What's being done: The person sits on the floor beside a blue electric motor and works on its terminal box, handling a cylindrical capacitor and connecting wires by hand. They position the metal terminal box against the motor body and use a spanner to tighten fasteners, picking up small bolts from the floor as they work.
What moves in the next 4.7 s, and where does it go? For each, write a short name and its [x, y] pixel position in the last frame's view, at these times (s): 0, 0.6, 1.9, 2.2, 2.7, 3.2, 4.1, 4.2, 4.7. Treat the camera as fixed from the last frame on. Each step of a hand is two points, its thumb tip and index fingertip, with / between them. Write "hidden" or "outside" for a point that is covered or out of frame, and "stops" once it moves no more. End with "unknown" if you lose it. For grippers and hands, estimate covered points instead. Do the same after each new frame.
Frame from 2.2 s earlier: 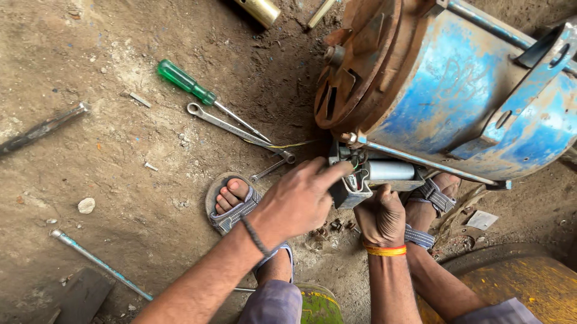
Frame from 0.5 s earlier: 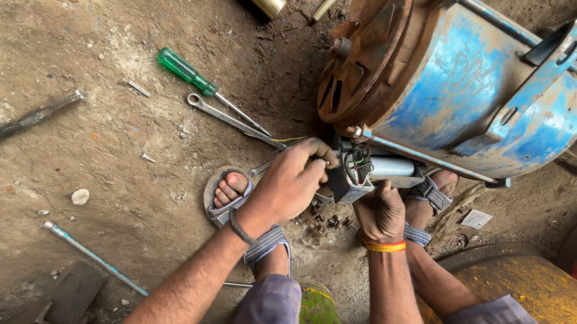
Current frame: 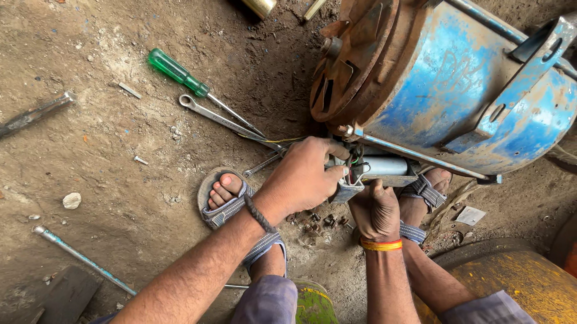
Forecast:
blue metal terminal box: [371, 177] [377, 178] [373, 179] [375, 180] [372, 182] [376, 182] [370, 178] [366, 177] [364, 162]
left hand: [344, 171]/[342, 158] [339, 175]/[332, 162] [339, 156]/[331, 150] [340, 158]/[340, 152] [347, 160]/[348, 158] [355, 170]/[353, 160] [360, 147]/[350, 143] [345, 142]/[337, 140] [356, 176]/[324, 131]
right hand: [379, 187]/[372, 175] [375, 188]/[371, 183] [372, 187]/[371, 169] [371, 189]/[372, 166] [373, 190]/[370, 171] [376, 192]/[372, 170] [375, 188]/[374, 171] [378, 184]/[376, 172] [391, 161]/[384, 150]

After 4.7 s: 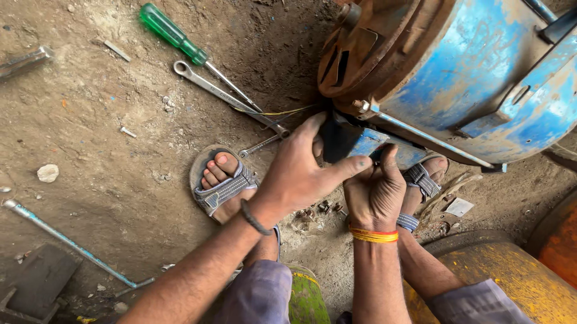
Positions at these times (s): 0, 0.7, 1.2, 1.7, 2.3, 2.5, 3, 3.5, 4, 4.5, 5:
blue metal terminal box: [365, 147] [361, 153] [374, 159] [361, 156] [365, 143] [366, 140] [368, 140] [364, 145] [370, 151] [373, 148] [369, 138]
left hand: [360, 158]/[328, 111] [358, 173]/[338, 133] [357, 172]/[355, 148] [363, 169]/[349, 135] [354, 138]/[342, 116] [358, 147]/[346, 116] [346, 121]/[339, 114] [336, 152]/[334, 114] [331, 154]/[353, 120] [331, 155]/[353, 120] [285, 139]/[293, 126]
right hand: [393, 147]/[386, 136] [383, 140]/[374, 136] [369, 147]/[366, 144] [377, 147]/[375, 141] [395, 146]/[388, 132] [400, 143]/[390, 129] [404, 144]/[397, 128] [399, 150]/[388, 132] [398, 156]/[387, 138] [402, 149]/[394, 134] [410, 147]/[403, 134]

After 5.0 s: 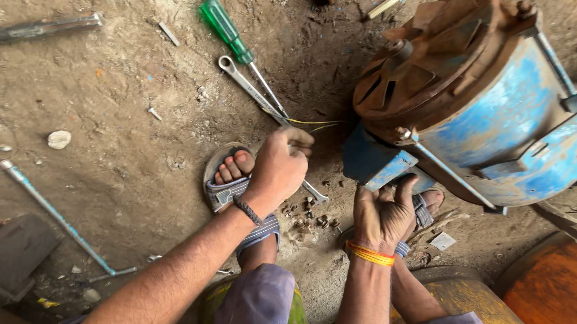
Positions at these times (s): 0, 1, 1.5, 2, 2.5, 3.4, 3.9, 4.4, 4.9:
blue metal terminal box: [379, 162] [381, 166] [379, 167] [379, 173] [379, 166] [383, 168] [389, 173] stops
left hand: [302, 149]/[311, 138] [330, 146]/[337, 143] [348, 131]/[344, 134] [349, 135]/[347, 136] [347, 163]/[341, 151] [351, 148]/[350, 142] [364, 154]/[362, 148] stops
right hand: [417, 178]/[410, 165] [420, 180]/[413, 169] [417, 180]/[407, 159] [393, 174]/[381, 150] [393, 170]/[384, 149] [400, 175]/[390, 156] [404, 179]/[394, 158] stops

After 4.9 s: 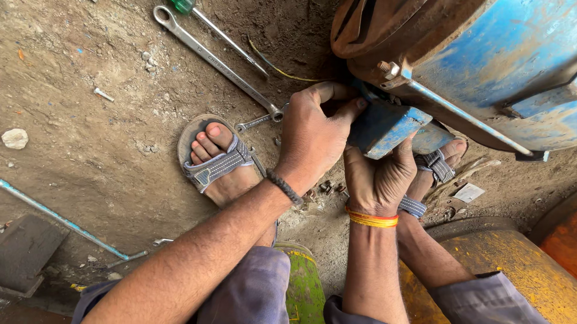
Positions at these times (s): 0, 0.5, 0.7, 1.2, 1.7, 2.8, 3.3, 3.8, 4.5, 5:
blue metal terminal box: [395, 126] [390, 130] [392, 132] [397, 137] [388, 139] [392, 142] [403, 134] [400, 132] stops
left hand: [361, 100]/[356, 100] [352, 102]/[357, 100] [353, 106]/[354, 106] [357, 108]/[353, 111] [350, 111]/[352, 113] [356, 113]/[359, 111] [357, 107]/[354, 105] [357, 111]/[355, 106] [358, 106]/[353, 104] [356, 105]/[350, 102]
right hand: [411, 130]/[400, 107] [407, 135]/[393, 109] [408, 139]/[396, 112] [409, 140]/[395, 116] [403, 146]/[389, 120] [406, 148]/[396, 120] [415, 139]/[400, 111] stops

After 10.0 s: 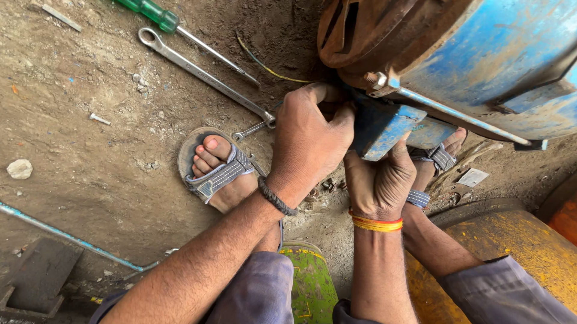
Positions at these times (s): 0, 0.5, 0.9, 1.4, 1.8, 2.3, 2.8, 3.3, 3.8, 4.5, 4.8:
left hand: [348, 106]/[342, 110] [348, 104]/[344, 108] [347, 107]/[343, 109] [350, 105]/[345, 104] [352, 105]/[350, 106] [348, 105]/[346, 110] [355, 104]/[354, 105] [353, 105]/[348, 105] [352, 106]/[352, 106] [350, 103]/[346, 107] [347, 106]/[342, 111]

